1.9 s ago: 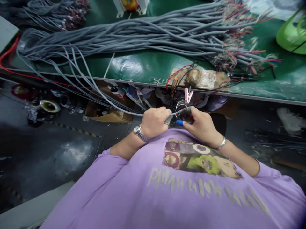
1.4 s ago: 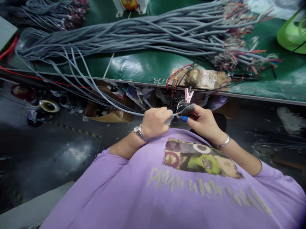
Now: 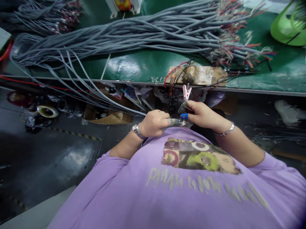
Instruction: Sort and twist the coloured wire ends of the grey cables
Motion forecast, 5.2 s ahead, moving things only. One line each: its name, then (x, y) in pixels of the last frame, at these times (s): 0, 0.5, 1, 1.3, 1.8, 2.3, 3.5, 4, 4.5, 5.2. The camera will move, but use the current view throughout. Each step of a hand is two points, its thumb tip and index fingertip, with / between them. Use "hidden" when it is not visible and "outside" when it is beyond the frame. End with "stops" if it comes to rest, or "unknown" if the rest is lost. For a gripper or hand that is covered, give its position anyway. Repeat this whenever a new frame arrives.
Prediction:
grey cable with coloured wire ends: (174, 122) (170, 110) (171, 111) (170, 112) (155, 104) (149, 106) (172, 125) (172, 120) (172, 114) (177, 100)
left hand: (166, 125)/(170, 124) (166, 117)/(170, 111) (167, 119)/(170, 115) (166, 119)/(169, 114) (159, 104)/(161, 107) (152, 109)/(155, 96) (174, 131)/(176, 126) (174, 124)/(175, 121) (173, 116)/(174, 113) (180, 102)/(177, 98)
right hand: (183, 116)/(182, 114) (190, 109)/(191, 100) (178, 111)/(183, 105) (176, 118)/(175, 115) (172, 122)/(171, 120) (162, 110)/(161, 105) (175, 113)/(178, 109) (186, 103)/(189, 112) (185, 127)/(184, 126) (195, 84)/(189, 95)

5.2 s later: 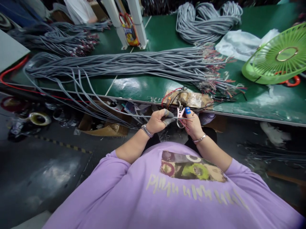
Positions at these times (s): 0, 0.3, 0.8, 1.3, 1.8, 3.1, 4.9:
grey cable with coloured wire ends: (172, 118) (172, 120) (174, 120) (173, 124) (170, 131) (174, 121) (171, 132)
left hand: (175, 120)/(172, 117) (175, 122)/(172, 120) (177, 122)/(174, 120) (177, 127)/(174, 123) (172, 134)/(171, 130) (177, 123)/(175, 121) (173, 135)/(170, 132)
right hand: (187, 107)/(183, 115) (187, 103)/(179, 114) (185, 102)/(179, 112) (186, 103)/(179, 114) (186, 109)/(181, 118) (184, 101)/(178, 113) (197, 100)/(194, 105)

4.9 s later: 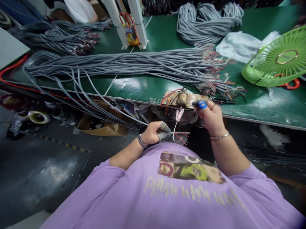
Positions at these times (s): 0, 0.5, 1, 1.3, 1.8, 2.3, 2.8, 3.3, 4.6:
grey cable with coloured wire ends: (169, 134) (169, 133) (166, 142) (166, 141) (165, 131) (171, 125) (173, 127) (166, 139) (166, 132)
left hand: (172, 137)/(168, 133) (171, 135)/(168, 133) (168, 145)/(165, 143) (168, 145)/(165, 142) (166, 135)/(162, 131) (173, 126)/(171, 126) (175, 130)/(174, 126) (167, 143)/(167, 138) (167, 134)/(166, 134)
right hand: (196, 102)/(193, 107) (187, 83)/(186, 86) unknown

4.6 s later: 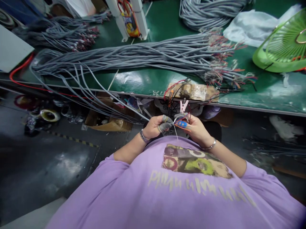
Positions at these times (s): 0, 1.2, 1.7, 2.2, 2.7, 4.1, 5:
grey cable with coloured wire ends: (170, 124) (173, 127) (174, 129) (174, 131) (171, 122) (175, 123) (168, 122)
left hand: (171, 126)/(170, 126) (174, 130)/(172, 127) (175, 131)/(171, 129) (176, 134)/(170, 132) (173, 126)/(172, 122) (178, 125)/(176, 125) (171, 124)/(168, 122)
right hand: (177, 123)/(176, 119) (188, 114)/(189, 121) (189, 116)/(188, 130) (179, 123)/(182, 124) (192, 109)/(191, 118) (194, 99)/(188, 110) (194, 108)/(194, 112)

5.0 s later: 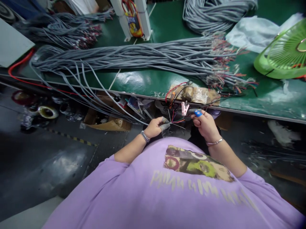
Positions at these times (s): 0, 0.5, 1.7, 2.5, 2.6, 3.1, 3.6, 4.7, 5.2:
grey cable with coloured wire ends: (168, 124) (157, 94) hidden hidden hidden hidden hidden hidden hidden
grey cable with coloured wire ends: hidden hidden (189, 141) (171, 126) (172, 129) (175, 124) (177, 121) (172, 121) (174, 125)
left hand: (171, 126)/(168, 124) (161, 95)/(162, 90) (185, 142)/(188, 139) (174, 131)/(169, 131) (175, 133)/(170, 132) (183, 125)/(176, 121) (185, 124)/(179, 118) (177, 115)/(171, 117) (176, 124)/(174, 121)
right hand: (195, 111)/(195, 114) (248, 76)/(237, 89) (250, 78)/(241, 88) (178, 126)/(182, 121) (178, 123)/(182, 118) (182, 121)/(183, 121) (182, 121)/(186, 114) (186, 123)/(187, 117) (177, 133)/(182, 136)

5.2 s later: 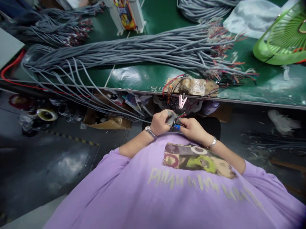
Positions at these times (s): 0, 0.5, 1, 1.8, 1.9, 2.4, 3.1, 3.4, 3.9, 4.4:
grey cable with coloured wire ends: (172, 120) (166, 119) (161, 122) (145, 109) (149, 113) (164, 119) (159, 116) (163, 120) (164, 120) (163, 118)
left hand: (175, 118)/(172, 115) (168, 108)/(164, 112) (159, 114)/(159, 112) (150, 107)/(150, 108) (151, 112)/(151, 111) (167, 122)/(164, 120) (164, 120)/(157, 116) (167, 123)/(162, 120) (169, 123)/(164, 120) (166, 118)/(160, 116)
right hand: (176, 127)/(181, 130) (172, 128)/(177, 131) (173, 127)/(174, 130) (173, 133)/(176, 137) (176, 125)/(178, 130) (190, 119)/(185, 122) (174, 119)/(176, 115) (167, 118)/(171, 113) (169, 119)/(173, 114) (167, 128)/(170, 121)

